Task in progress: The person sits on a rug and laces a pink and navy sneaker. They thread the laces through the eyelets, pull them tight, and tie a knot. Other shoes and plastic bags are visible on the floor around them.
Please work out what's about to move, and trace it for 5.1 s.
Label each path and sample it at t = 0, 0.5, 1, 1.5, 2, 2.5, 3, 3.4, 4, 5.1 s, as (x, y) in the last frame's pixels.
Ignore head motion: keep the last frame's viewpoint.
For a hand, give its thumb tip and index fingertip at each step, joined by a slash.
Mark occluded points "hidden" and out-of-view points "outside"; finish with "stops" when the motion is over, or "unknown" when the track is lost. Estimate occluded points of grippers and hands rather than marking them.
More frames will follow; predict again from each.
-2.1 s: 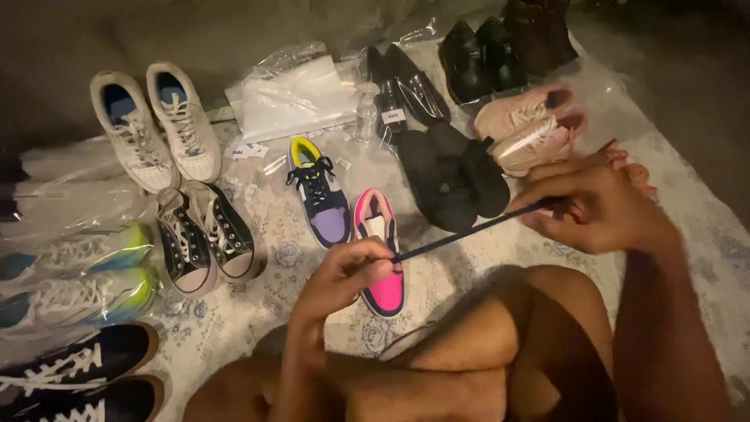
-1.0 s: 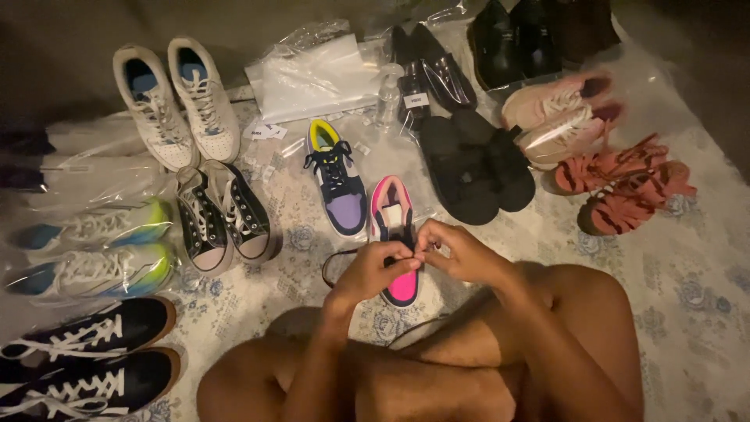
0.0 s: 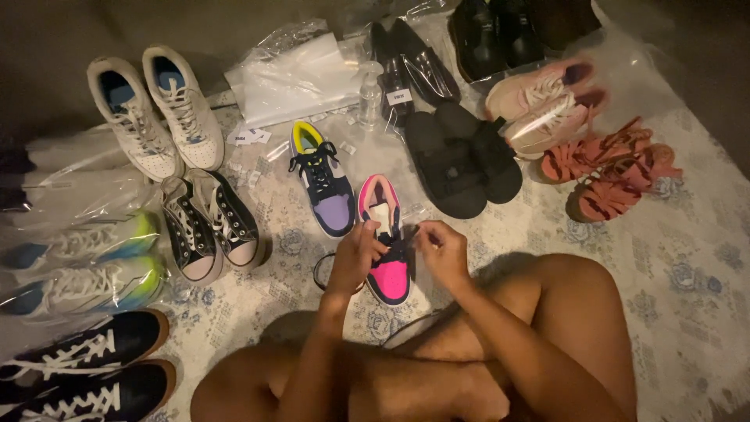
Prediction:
left hand: (368, 224)/(381, 230) (385, 235)/(392, 231) (389, 238)/(393, 231) (384, 236)/(389, 228) (387, 235)/(390, 227) (384, 237)/(389, 236) (360, 233)/(368, 235) (359, 233)/(362, 239) (313, 255)/(313, 250) (375, 233)/(372, 228)
right hand: (420, 232)/(416, 231) (412, 228)/(404, 228) (406, 228)/(401, 229) (405, 234)/(400, 233) (396, 234)/(398, 230) (397, 237)/(399, 213) (401, 260)/(410, 255) (459, 245)/(484, 246) (441, 236)/(461, 239) (401, 234)/(415, 238)

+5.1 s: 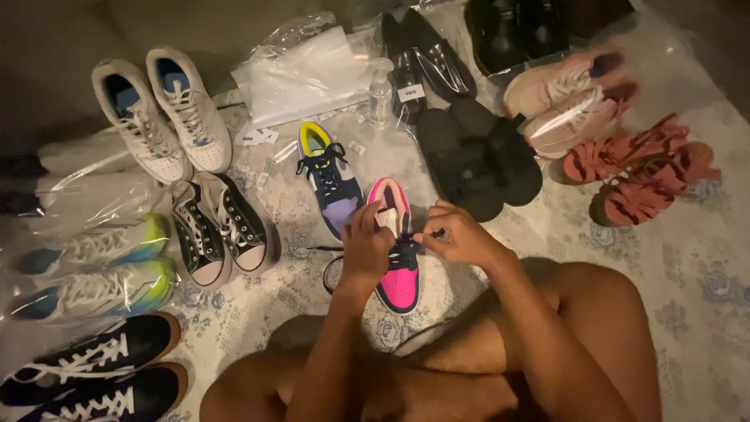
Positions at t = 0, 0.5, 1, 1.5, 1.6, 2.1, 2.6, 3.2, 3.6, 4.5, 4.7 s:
dark shoelace: (398, 250) (394, 248) (398, 249) (401, 251) (401, 250) (393, 248) (388, 245) (380, 245) (375, 249) (395, 251) (404, 253)
left hand: (390, 234)/(387, 229) (364, 235)/(366, 238) (381, 229)/(383, 221) (398, 239)/(393, 241) (396, 238)/(392, 241) (375, 238)/(370, 240) (349, 227)/(359, 231) (339, 236)/(355, 229) (333, 239)/(356, 229) (389, 227)/(382, 218) (400, 233)/(399, 226)
right hand: (418, 239)/(431, 242) (418, 234)/(431, 237) (417, 227)/(430, 239) (409, 259)/(415, 251) (411, 254)/(415, 250) (420, 238)/(423, 238) (408, 248)/(411, 238) (397, 251)/(397, 204) (402, 253)/(399, 207) (412, 248)/(406, 202) (416, 245)/(403, 218)

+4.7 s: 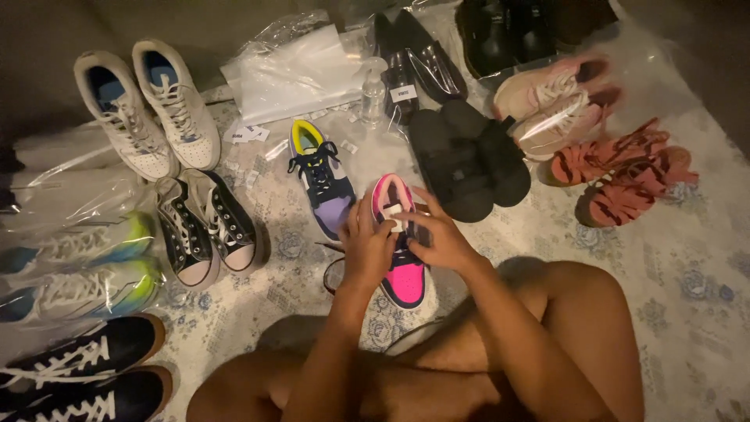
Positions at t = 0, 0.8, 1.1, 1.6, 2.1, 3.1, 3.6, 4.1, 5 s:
dark shoelace: (397, 252) (394, 253) (392, 250) (403, 235) (403, 239) (411, 244) stops
left hand: (393, 232)/(392, 225) (391, 244)/(381, 248) (382, 250)/(379, 259) (426, 279)/(432, 271) (393, 250)/(383, 248) (362, 226)/(378, 233) (318, 224)/(322, 243) (405, 240)/(395, 242) (394, 222)/(391, 203)
right hand: (409, 244)/(397, 217) (406, 248)/(394, 223) (396, 256)/(405, 243) (511, 178)/(490, 200) (474, 197)/(489, 235) (437, 243)/(435, 247) (455, 229)/(462, 254) (414, 239)/(407, 240) (428, 239)/(424, 241)

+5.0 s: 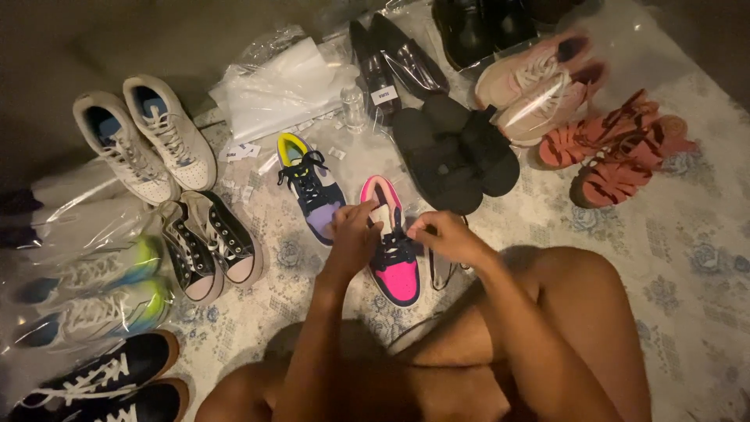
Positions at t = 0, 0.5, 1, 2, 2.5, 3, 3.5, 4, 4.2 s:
left hand: (381, 223)/(378, 204) (387, 240)/(386, 216) (380, 244)/(386, 223) (386, 234)/(389, 218) (386, 235)/(389, 218) (386, 243)/(393, 224) stops
right hand: (417, 236)/(414, 238) (396, 235)/(399, 237) (403, 237)/(408, 237) (403, 248)/(403, 246) (403, 246)/(397, 247) (406, 247)/(404, 246) (408, 247)/(406, 248) (403, 246)/(399, 246) (398, 248)/(397, 247)

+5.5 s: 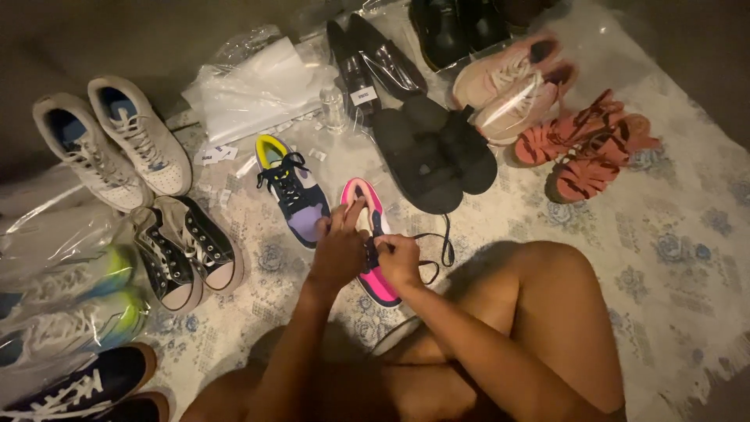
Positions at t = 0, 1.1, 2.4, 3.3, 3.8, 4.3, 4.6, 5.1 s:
left hand: (368, 238)/(364, 237) (366, 235)/(367, 219) (367, 242)/(362, 241) (361, 247)/(362, 241) (368, 229)/(351, 214) (361, 234)/(351, 224) (367, 233)/(356, 217) (361, 225)/(358, 226)
right hand: (378, 244)/(372, 243) (381, 244)/(377, 242) (379, 241)/(387, 234) (372, 242)/(384, 236) (371, 243)/(383, 239) (372, 244)/(381, 223) stops

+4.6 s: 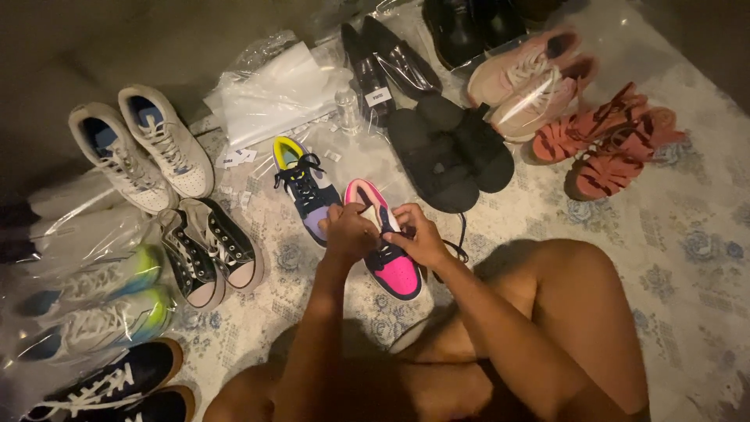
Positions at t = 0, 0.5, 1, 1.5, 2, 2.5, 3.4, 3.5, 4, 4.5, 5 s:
left hand: (380, 230)/(369, 214) (374, 222)/(371, 222) (366, 229)/(365, 220) (377, 230)/(371, 216) (368, 230)/(370, 222) (369, 241)/(364, 219) (369, 240)/(371, 232) (373, 227)/(367, 229) (379, 232)/(375, 228) (377, 225)/(377, 207) (294, 261)/(301, 248)

